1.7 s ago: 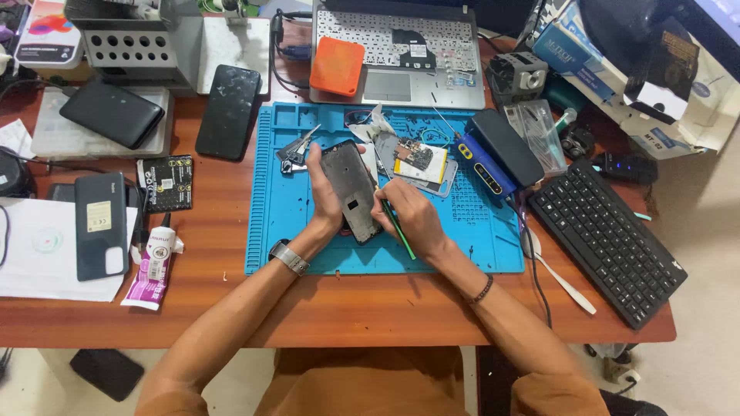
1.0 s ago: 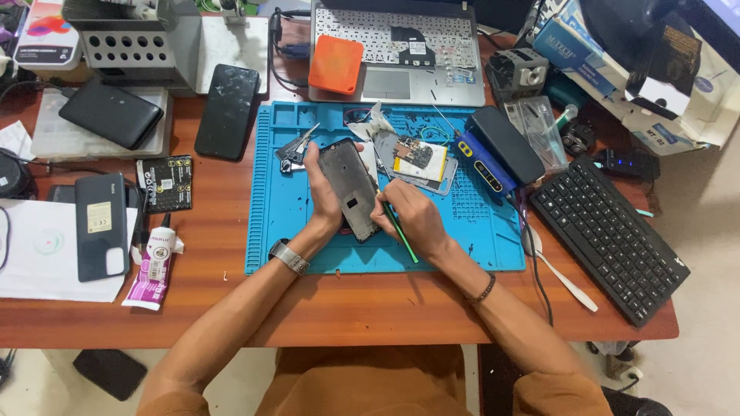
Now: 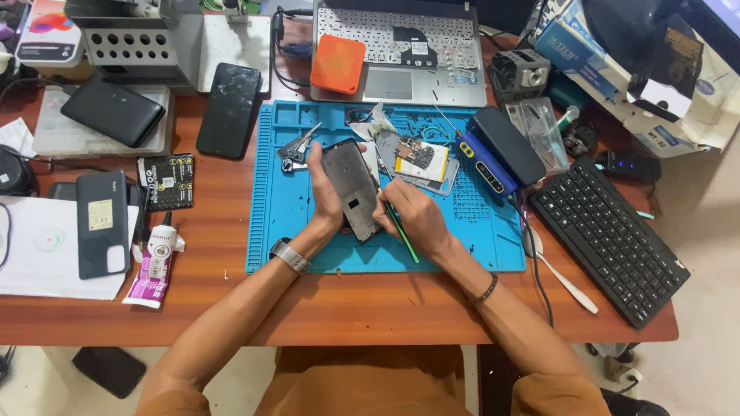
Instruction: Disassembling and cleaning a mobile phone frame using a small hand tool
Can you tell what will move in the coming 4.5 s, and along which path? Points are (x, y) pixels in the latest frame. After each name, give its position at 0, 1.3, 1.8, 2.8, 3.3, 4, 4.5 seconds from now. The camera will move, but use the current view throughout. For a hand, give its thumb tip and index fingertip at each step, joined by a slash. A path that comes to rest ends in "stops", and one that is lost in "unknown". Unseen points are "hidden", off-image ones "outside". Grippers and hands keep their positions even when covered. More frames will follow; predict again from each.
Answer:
left hand: (313, 146)/(368, 145) (314, 145)/(370, 146) (314, 146)/(369, 144) (315, 146)/(368, 146) (314, 148)/(368, 146) (312, 146)/(364, 143) (298, 148)/(354, 141)
right hand: (375, 199)/(379, 203) (374, 191)/(374, 192) (376, 195)/(379, 195) (373, 195)/(374, 188) (374, 193)/(372, 185) (372, 195)/(372, 188) (376, 202)/(379, 202)

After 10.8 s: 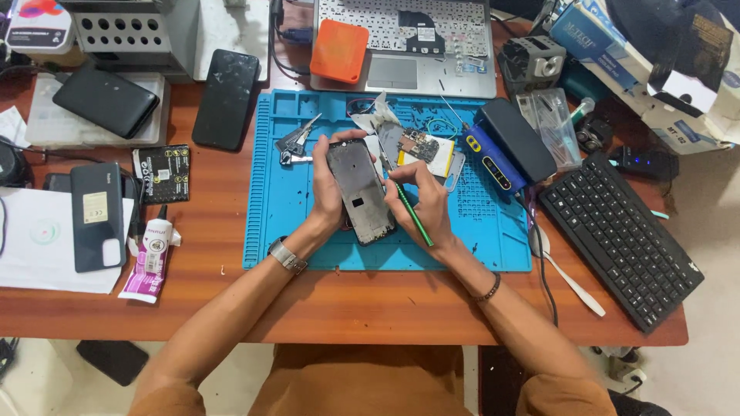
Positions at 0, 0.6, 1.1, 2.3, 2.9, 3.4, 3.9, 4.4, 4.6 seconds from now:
left hand: (319, 135)/(361, 130) (326, 136)/(368, 133) (331, 140)/(368, 139) (320, 137)/(360, 140) (327, 141)/(366, 145) (323, 139)/(364, 143) stops
right hand: (388, 182)/(393, 176) (383, 188)/(388, 183) (378, 181)/(381, 179) (376, 185)/(378, 183) (377, 181)/(377, 180) (376, 185)/(379, 184) stops

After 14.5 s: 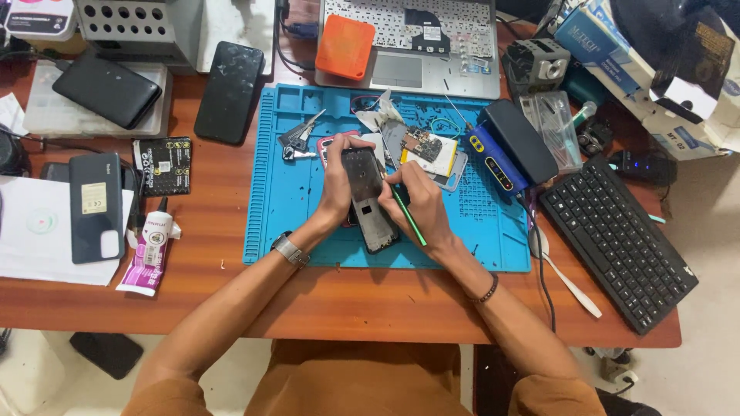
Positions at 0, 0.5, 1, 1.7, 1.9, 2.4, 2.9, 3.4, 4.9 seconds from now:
gray metal phone frame: (368, 199) (369, 199) (366, 198) (351, 189) (351, 194) (354, 197) (351, 182) (356, 195) (340, 129)
green-handled precision knife: (405, 211) (408, 208) (413, 208) (416, 200) (412, 197) (396, 205) stops
left hand: (342, 135)/(379, 146) (339, 133)/(374, 145) (338, 131)/(375, 142) (322, 125)/(373, 136) (325, 125)/(378, 140) (329, 131)/(383, 142) (331, 123)/(381, 131) (350, 124)/(396, 155) (378, 129)/(366, 117)
right hand: (386, 183)/(391, 183) (388, 181)/(392, 181) (393, 178)/(396, 177) (397, 178)/(394, 175) (398, 178)/(390, 168) (408, 182)/(390, 166) (413, 176)/(396, 161) (415, 164)/(404, 150) (463, 142)/(479, 131)

